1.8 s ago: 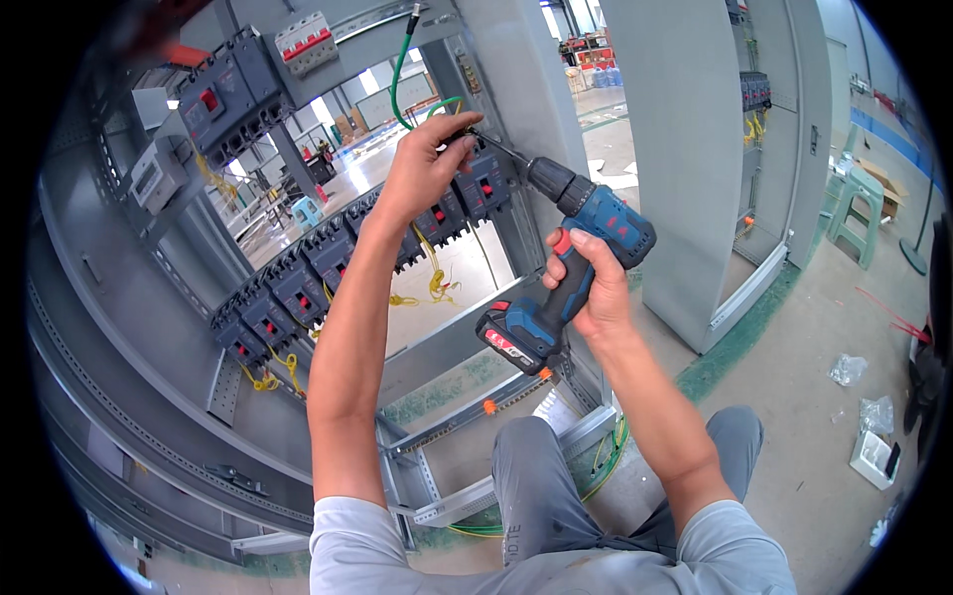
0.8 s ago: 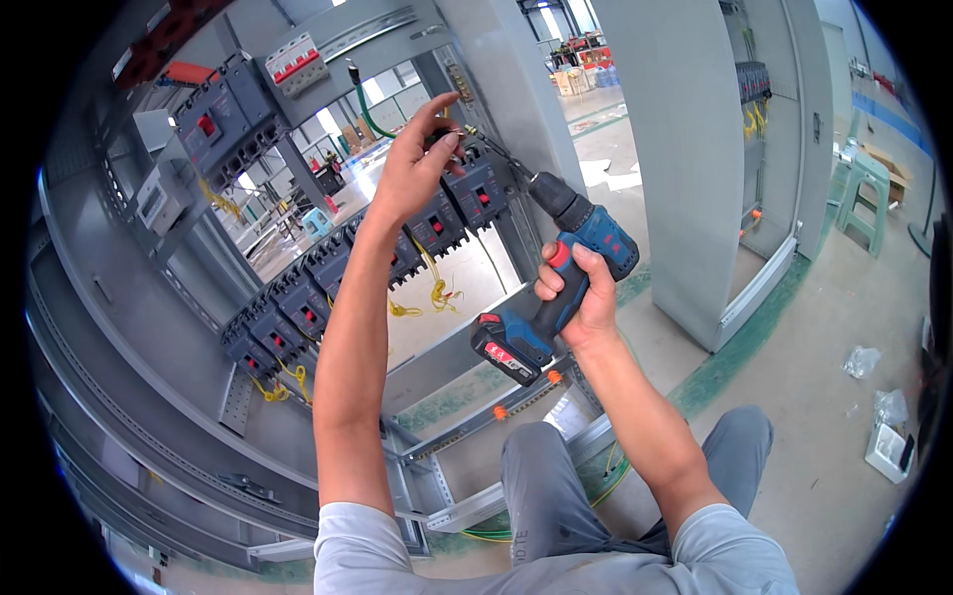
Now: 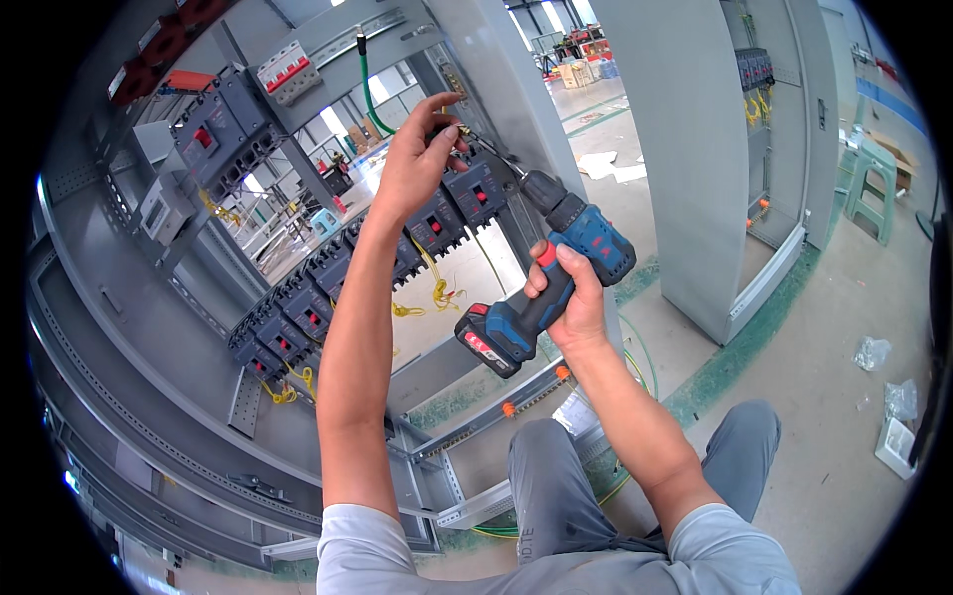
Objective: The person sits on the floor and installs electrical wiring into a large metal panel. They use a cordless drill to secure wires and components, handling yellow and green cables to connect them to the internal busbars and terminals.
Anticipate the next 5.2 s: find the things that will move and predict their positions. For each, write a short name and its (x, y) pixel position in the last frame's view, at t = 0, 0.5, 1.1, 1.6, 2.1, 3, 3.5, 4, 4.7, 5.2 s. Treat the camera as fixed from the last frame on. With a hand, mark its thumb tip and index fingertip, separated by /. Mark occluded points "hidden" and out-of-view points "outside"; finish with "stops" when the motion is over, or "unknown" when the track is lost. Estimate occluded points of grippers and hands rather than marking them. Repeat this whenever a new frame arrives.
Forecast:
blue cordless drill: (563, 257) (545, 265) (528, 265) (530, 209) (504, 125) (504, 116) (498, 107) (503, 106) (497, 95) (503, 98)
short green wire: (372, 113) (373, 114) (371, 104) (383, 94) (394, 59) (396, 66) (395, 70) (397, 68) stops
left hand: (454, 129)/(460, 97) (455, 133)/(456, 104) (442, 142)/(449, 109) (446, 121)/(448, 87) (448, 78)/(440, 52) (448, 78)/(442, 69) (446, 76)/(444, 66) (445, 76)/(444, 66) (440, 74)/(442, 60) (452, 74)/(448, 64)
right hand: (564, 248)/(544, 251) (524, 276)/(536, 248) (513, 272)/(538, 215) (504, 222)/(525, 171) (482, 138)/(490, 133) (476, 124)/(488, 121) (467, 116)/(480, 112) (467, 109)/(479, 101) (464, 99)/(470, 95) (468, 99)/(476, 99)

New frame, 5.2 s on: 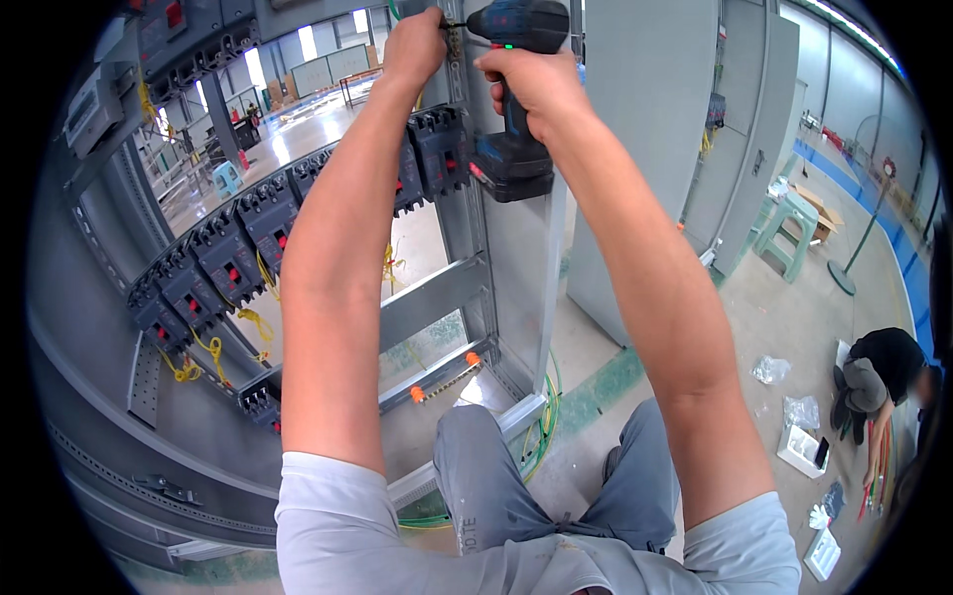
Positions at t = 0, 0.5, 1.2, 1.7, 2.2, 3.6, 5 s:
blue cordless drill: (517, 67) (510, 68) (629, 165) (682, 333) (674, 330) (668, 337) (672, 338)
short green wire: (393, 10) (384, 12) (381, 18) (371, 23) (375, 39) stops
left hand: (440, 31)/(440, 20) (427, 31)/(427, 18) (359, 3)/(376, 19) outside/(378, 23) (359, 21)/(379, 43) outside (414, 43)/(385, 59)
right hand: (481, 56)/(487, 59) (473, 48)/(482, 53) (589, 157)/(589, 152) (670, 327)/(667, 322) (662, 328)/(661, 323) stops

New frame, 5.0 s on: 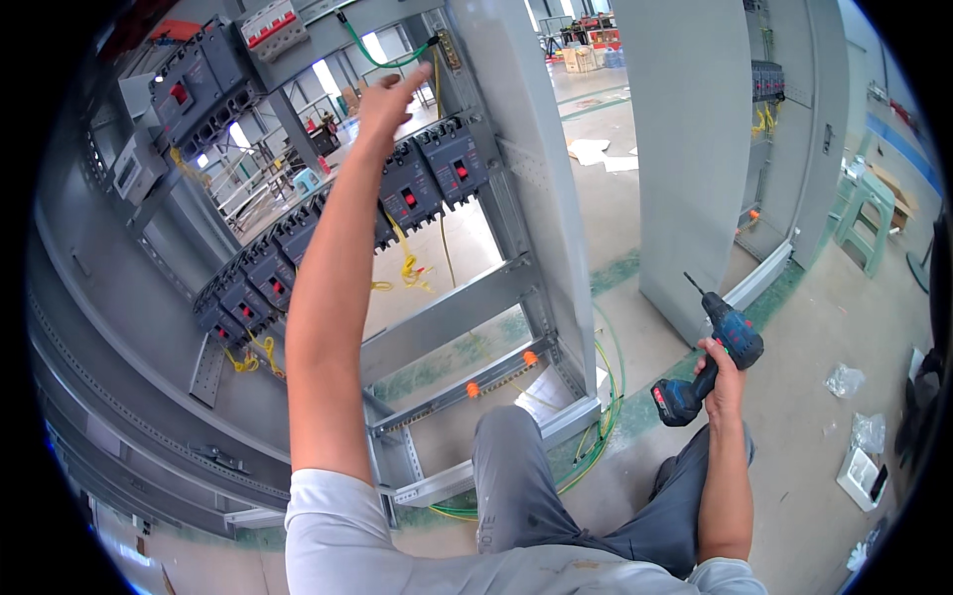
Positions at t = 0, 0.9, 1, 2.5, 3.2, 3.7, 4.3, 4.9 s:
blue cordless drill: (719, 351) (739, 359) (739, 358) (647, 457) (648, 444) stops
long yellow-green wire: (447, 250) (447, 250) (447, 250) (447, 250) (494, 231) (522, 248) (516, 309) (527, 319)
left hand: (415, 61)/(401, 77) (409, 33)/(429, 41) (410, 33)/(429, 41) (437, 322)/(428, 310) (496, 222)/(493, 229) (517, 227)/(524, 235) (506, 346)/(504, 334) (499, 350)/(496, 360)
right hand: (711, 341)/(714, 337) (732, 349)/(735, 343) (733, 348)/(736, 342) (650, 463)/(651, 443) (565, 425)/(566, 420) (512, 313)/(525, 299) (499, 292)/(509, 285) (503, 290)/(517, 286)

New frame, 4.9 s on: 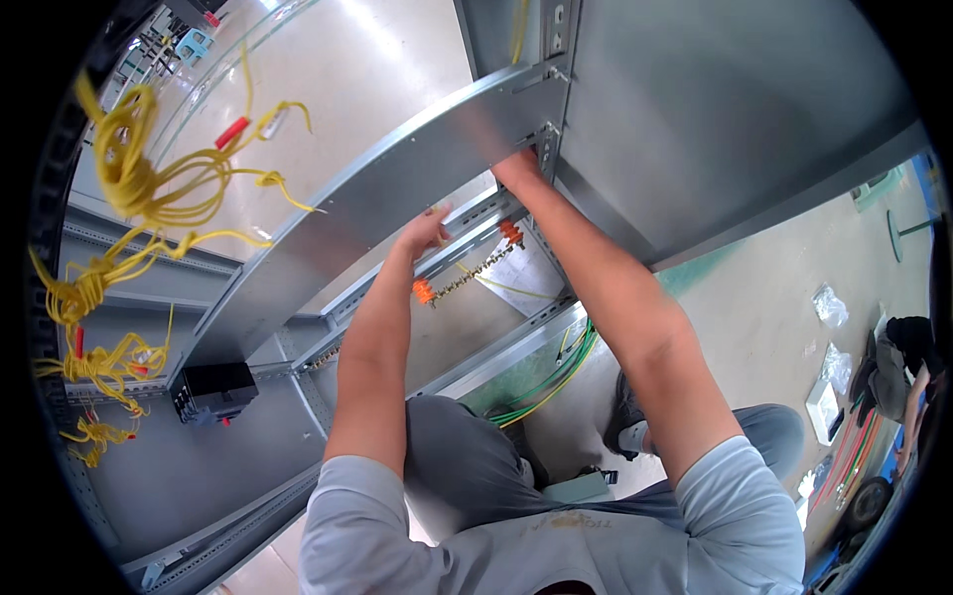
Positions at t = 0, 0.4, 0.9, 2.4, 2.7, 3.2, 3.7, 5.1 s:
long yellow-green wire: (503, 167) (496, 166) (483, 206) (510, 173) (530, 177) (526, 178) (519, 196) (472, 224)
left hand: (449, 207)/(444, 219) (443, 183)/(442, 188) (487, 196)/(498, 203) (507, 192)/(497, 210) (527, 193)/(515, 212) (519, 196)/(509, 210) (501, 200)/(503, 208) (400, 261)/(404, 261)
right hand: (465, 120)/(484, 112) (468, 135)/(483, 125) (492, 169)/(493, 166) (509, 198)/(504, 169) (544, 276)/(529, 256) (556, 304)/(551, 291) (510, 242)/(494, 216) (512, 200)/(512, 199)

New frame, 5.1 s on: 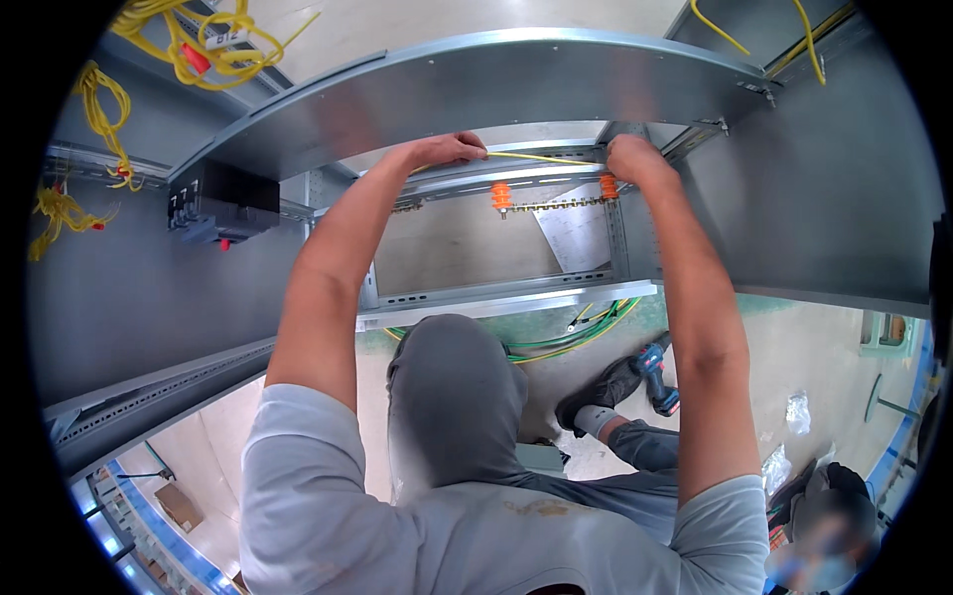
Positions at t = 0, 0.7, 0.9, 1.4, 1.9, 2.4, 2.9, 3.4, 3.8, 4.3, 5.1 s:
long yellow-green wire: (573, 161) (573, 173) (453, 177) (437, 178) (425, 178) (419, 167) (425, 163) (425, 161) (422, 164) (430, 166) (425, 177)
left hand: (485, 157)/(485, 159) (457, 180)/(462, 181) (442, 180)/(442, 185) (427, 181)/(423, 183) (409, 173)/(406, 173) (404, 164)/(418, 168) (401, 155)/(407, 154) (404, 150)/(409, 154) (409, 154)/(409, 158) (425, 167)/(422, 162) (424, 182)/(426, 187)
right hand: (619, 162)/(617, 161) (461, 174)/(463, 169) (466, 174)/(466, 170) (450, 179)/(461, 172) (436, 178)/(452, 176) (433, 167)/(447, 172) (435, 163)/(442, 164) (435, 161)/(440, 163) (434, 164)/(441, 166) (443, 175)/(447, 174) (447, 171)/(443, 165)

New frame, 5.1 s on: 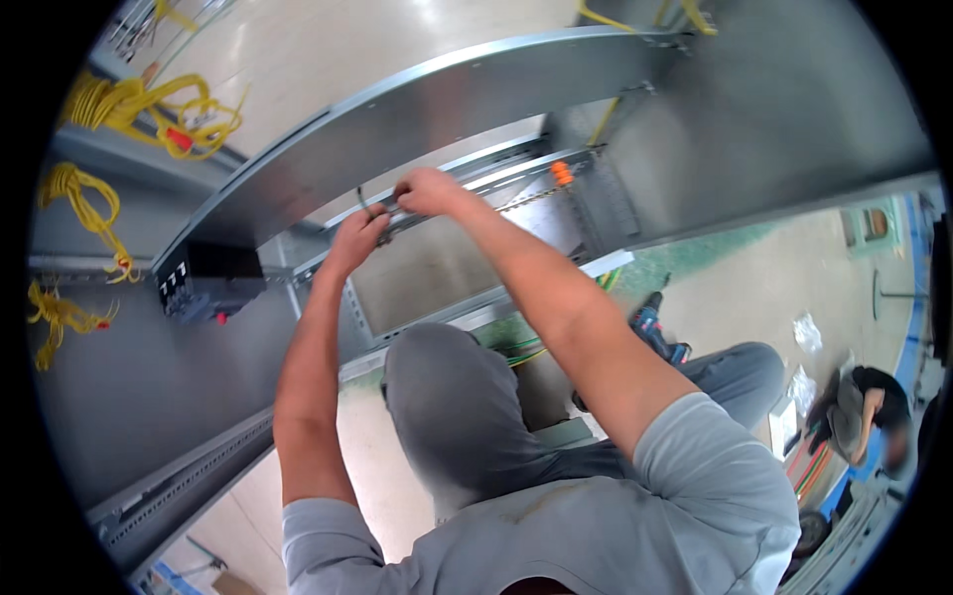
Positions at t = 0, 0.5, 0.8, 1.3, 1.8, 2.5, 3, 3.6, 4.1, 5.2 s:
long yellow-green wire: (387, 211) (496, 171) (557, 154) (557, 155) (597, 130) (568, 146) (380, 195) (378, 198) (389, 194) (389, 205)
left hand: (388, 216)/(391, 220) (390, 204)/(393, 208) (397, 202)/(395, 212) (387, 208)/(388, 215) (387, 204)/(387, 216) (386, 209)/(388, 220) (397, 216)/(394, 223) (393, 210)/(392, 217) (395, 210)/(393, 214) (392, 196)/(391, 203)
right hand: (406, 200)/(402, 195) (492, 156)/(500, 156) (532, 149)/(555, 162) (534, 149)/(560, 158) (568, 153)/(572, 152) (583, 142)/(581, 141) (379, 189)/(387, 190) (363, 179)/(364, 171) (376, 177)/(377, 195) (392, 236)/(397, 223)

